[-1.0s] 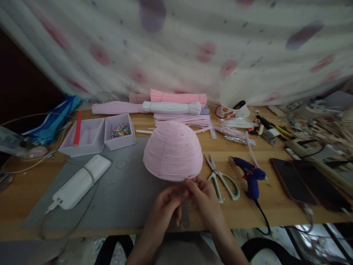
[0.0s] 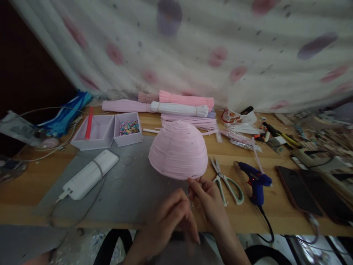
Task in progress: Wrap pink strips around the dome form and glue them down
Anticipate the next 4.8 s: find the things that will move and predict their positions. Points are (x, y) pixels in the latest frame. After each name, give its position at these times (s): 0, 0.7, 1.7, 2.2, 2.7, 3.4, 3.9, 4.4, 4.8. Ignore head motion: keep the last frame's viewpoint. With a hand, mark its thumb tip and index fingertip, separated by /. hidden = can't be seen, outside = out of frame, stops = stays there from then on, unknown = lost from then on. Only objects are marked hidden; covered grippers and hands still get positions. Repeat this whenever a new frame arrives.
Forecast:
pink strip-covered dome: (178, 151) (175, 154) (171, 151) (172, 150) (174, 148) (176, 145) (176, 148) (180, 146) (180, 150)
left hand: (193, 209)/(190, 226) (183, 184)/(181, 188) (178, 184)/(179, 188) (168, 188)/(167, 203) (100, 215)/(111, 223) (167, 182)/(163, 200) (180, 177)/(176, 185) unknown
right hand: (188, 177)/(191, 191) (182, 187)/(183, 192) (174, 186)/(179, 188) (175, 182)/(181, 188) (181, 173)/(185, 189) (186, 167)/(191, 182) (181, 172)/(184, 180) (187, 170)/(187, 176) (180, 178)/(188, 181)

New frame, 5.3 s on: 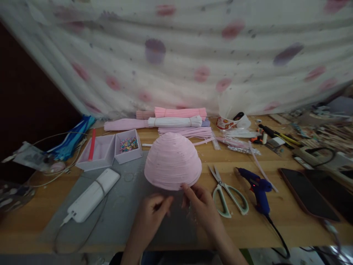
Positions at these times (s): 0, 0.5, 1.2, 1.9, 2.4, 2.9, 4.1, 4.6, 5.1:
pink strip-covered dome: (173, 162) (172, 161) (171, 159) (171, 160) (172, 161) (173, 160) (175, 157) stops
left hand: (169, 195)/(168, 211) (174, 194)/(180, 192) (176, 192)/(175, 193) (176, 193)/(175, 193) (177, 191)/(178, 191) (176, 189)/(176, 191) (178, 184)/(177, 187) (181, 185)/(176, 190) (176, 187)/(172, 193)
right hand: (182, 182)/(182, 197) (178, 190)/(178, 194) (178, 191)/(177, 192) (178, 192)/(178, 193) (178, 189)/(176, 192) (178, 188)/(173, 189) (183, 185)/(178, 189) (192, 179)/(190, 191) (178, 176)/(180, 178)

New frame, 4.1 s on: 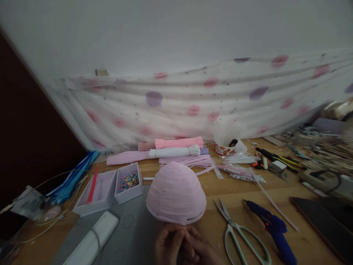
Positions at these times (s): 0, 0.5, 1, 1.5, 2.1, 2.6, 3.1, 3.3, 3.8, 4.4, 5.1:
left hand: (181, 229)/(181, 233) (185, 231)/(181, 237) (180, 233)/(176, 242) (151, 237)/(155, 242) (166, 243)/(172, 246) (154, 248)/(156, 253) (107, 247)/(105, 245) (130, 233)/(133, 238) (131, 232)/(131, 234) (135, 225)/(127, 229) (133, 222)/(121, 235)
right hand: (187, 231)/(183, 235) (196, 222)/(196, 237) (181, 219)/(184, 220) (175, 219)/(185, 227) (176, 221)/(187, 232) (178, 218)/(189, 229) (188, 212)/(199, 228) (189, 215)/(199, 229) (189, 219)/(198, 230) (191, 222)/(197, 234) (191, 225)/(189, 222)

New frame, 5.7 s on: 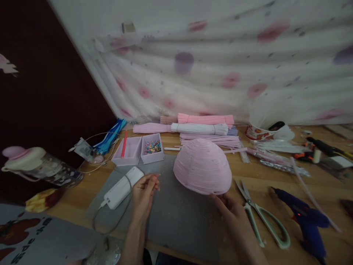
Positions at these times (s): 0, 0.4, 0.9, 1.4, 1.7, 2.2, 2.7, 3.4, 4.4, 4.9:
pink strip-covered dome: (202, 167) (202, 167) (201, 166) (200, 166) (200, 167) (201, 167) (200, 166) (197, 167) (197, 158) (199, 161)
left hand: (157, 176)/(156, 176) (148, 179)/(151, 185) (152, 175)/(154, 180) (159, 183)/(155, 192) (160, 183)/(150, 197) (155, 195)/(153, 199) (162, 191)/(159, 190) (197, 188)/(195, 196) (196, 176)/(191, 179) (201, 180)/(197, 179)
right hand: (210, 192)/(206, 191) (209, 193)/(206, 194) (208, 191)/(204, 192) (208, 191)/(212, 201) (207, 192)/(208, 199) (206, 193)/(204, 194) (207, 191)/(209, 199) (201, 195)/(202, 201) unknown

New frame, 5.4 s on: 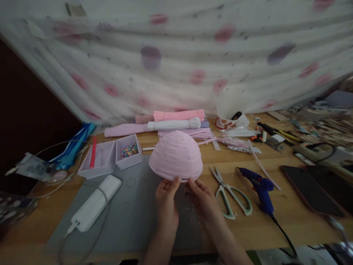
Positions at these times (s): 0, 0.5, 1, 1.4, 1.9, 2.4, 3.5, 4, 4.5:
pink strip-covered dome: (176, 158) (176, 157) (175, 158) (181, 152) (184, 151) (192, 147) (190, 150) (179, 162) (177, 163)
left hand: (181, 175)/(175, 172) (179, 176)/(172, 172) (182, 182)/(180, 185) (171, 203)/(163, 188) (147, 202)/(142, 194) (144, 190)/(144, 187) (156, 188)/(155, 185) (164, 201)/(152, 189) (162, 191)/(164, 194)
right hand: (188, 177)/(186, 181) (187, 177)/(186, 184) (186, 178)/(186, 183) (200, 169)/(199, 171) (207, 171)/(207, 172) (210, 173)/(213, 173) (212, 171)/(213, 174) (190, 187)/(189, 181) (182, 197)/(181, 187)

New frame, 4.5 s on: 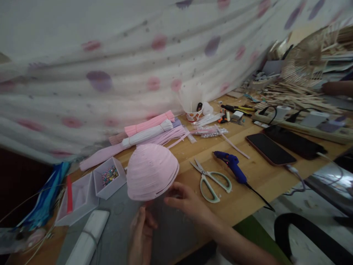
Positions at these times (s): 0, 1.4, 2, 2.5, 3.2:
pink strip-covered dome: (152, 172) (145, 163) (145, 163) (147, 165) (148, 167)
left hand: (144, 205)/(150, 206) (157, 199)/(155, 195) (155, 195)/(158, 198) (154, 201)/(157, 214) (155, 185)/(158, 189)
right hand: (163, 203)/(161, 193) (159, 195)/(161, 197) (175, 174)/(178, 182) (162, 175)/(169, 181) (160, 181)/(167, 184)

